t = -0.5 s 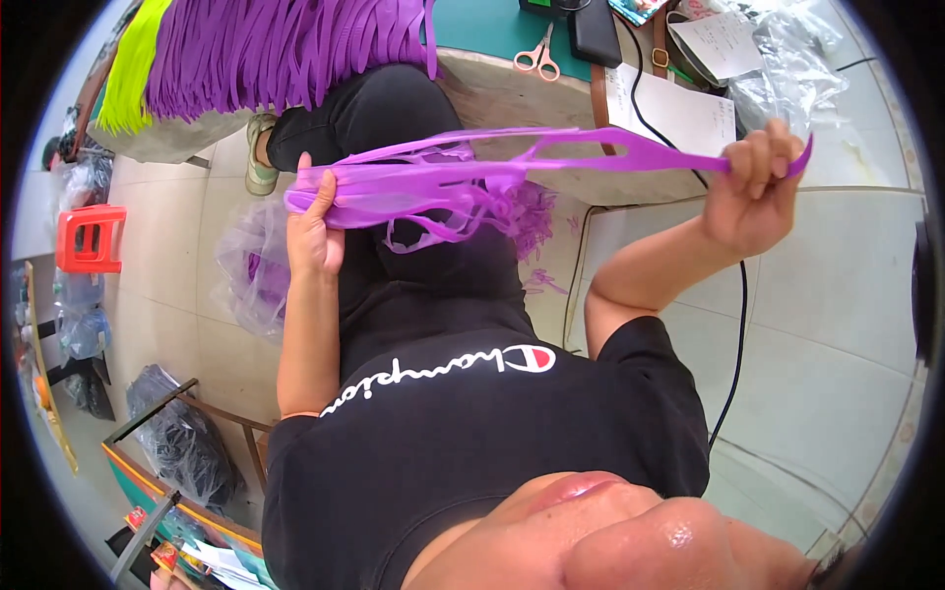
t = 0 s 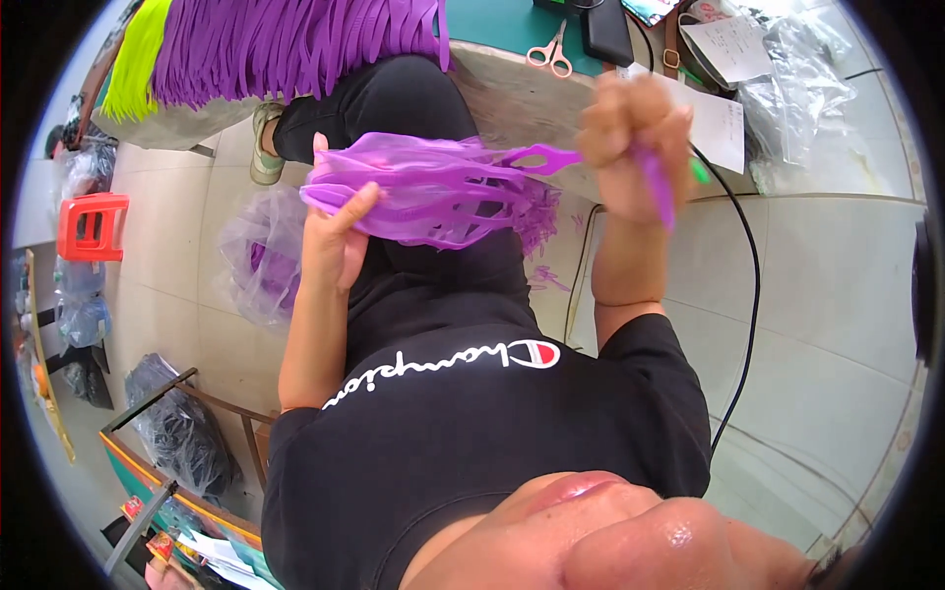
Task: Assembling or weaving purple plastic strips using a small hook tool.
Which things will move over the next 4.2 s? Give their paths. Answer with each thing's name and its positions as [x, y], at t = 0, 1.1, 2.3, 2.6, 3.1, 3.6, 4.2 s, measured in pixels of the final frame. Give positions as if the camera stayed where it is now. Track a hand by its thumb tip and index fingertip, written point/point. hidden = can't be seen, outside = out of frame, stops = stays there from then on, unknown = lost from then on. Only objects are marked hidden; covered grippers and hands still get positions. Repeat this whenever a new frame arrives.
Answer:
bundle of purple plastic strips: [421, 189] [432, 201] [405, 194] [411, 195] [442, 184] [433, 180] [393, 185]
green-handled hook tool: [697, 171] [583, 84] [512, 199] [498, 149] [652, 142] [590, 163] [521, 191]
left hand: [364, 183]/[325, 142] [430, 246]/[437, 188] [396, 175]/[399, 180] [413, 174]/[401, 153] [419, 178]/[367, 116] [380, 176]/[362, 137] [414, 198]/[343, 127]
right hand: [687, 107]/[642, 140] [544, 38]/[533, 88] [450, 174]/[471, 209] [477, 129]/[486, 144] [598, 103]/[605, 111] [733, 104]/[711, 123] [489, 141]/[501, 205]

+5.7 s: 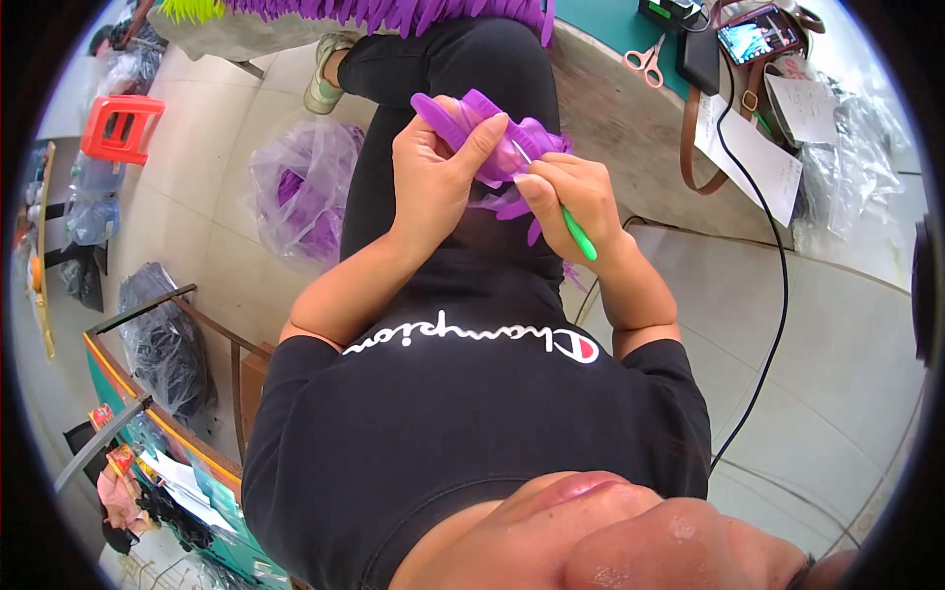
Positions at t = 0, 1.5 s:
green-handled hook tool: [570, 224] [549, 155]
left hand: [501, 121]/[493, 129] [503, 147]/[488, 110]
right hand: [520, 179]/[537, 195] [509, 132]/[533, 147]

